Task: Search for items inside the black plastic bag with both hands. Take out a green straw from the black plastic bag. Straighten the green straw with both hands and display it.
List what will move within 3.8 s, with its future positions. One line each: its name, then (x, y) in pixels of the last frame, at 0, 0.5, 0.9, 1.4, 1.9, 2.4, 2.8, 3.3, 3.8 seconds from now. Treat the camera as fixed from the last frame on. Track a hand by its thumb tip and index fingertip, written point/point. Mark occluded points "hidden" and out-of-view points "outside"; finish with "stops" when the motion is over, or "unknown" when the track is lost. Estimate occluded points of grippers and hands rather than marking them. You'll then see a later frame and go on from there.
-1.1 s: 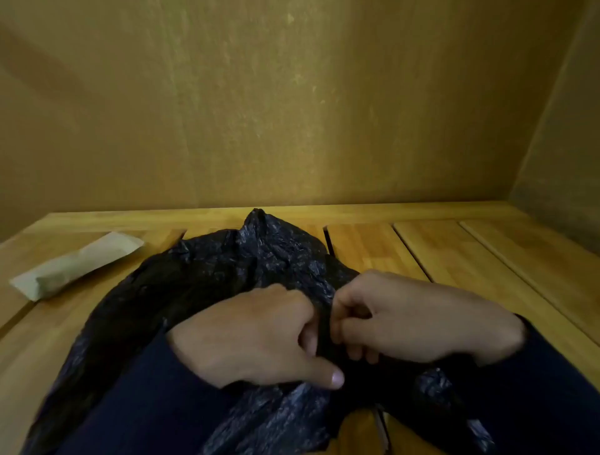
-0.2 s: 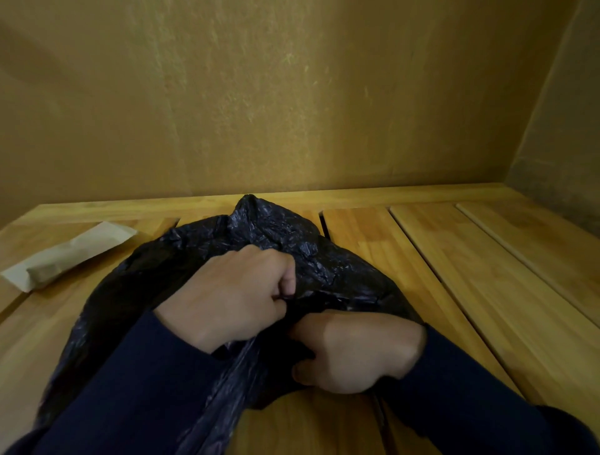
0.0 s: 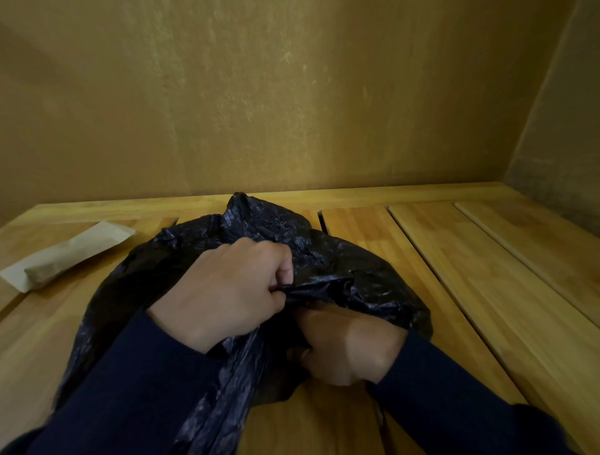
black plastic bag: (295, 293) (292, 296) (307, 303) (307, 297) (304, 302) (284, 299) stops
green straw in clear wrapper: hidden hidden hidden hidden (376, 250) (363, 191) (344, 163) (329, 199) (313, 268)
left hand: (286, 290)/(288, 284) (289, 286)/(291, 276) (307, 298)/(309, 279) (303, 284)/(306, 260) (345, 237)/(347, 254) (296, 195)/(303, 210) (243, 158)/(253, 169) (254, 207)/(253, 190) (261, 286)/(258, 271)
right hand: (285, 344)/(280, 311) (313, 307)/(325, 309) (355, 292)/(350, 290) (337, 278)/(335, 285) (389, 248)/(391, 246) (453, 164)/(438, 171) (461, 156)/(442, 158) (405, 216)/(403, 203) (372, 276)/(372, 272)

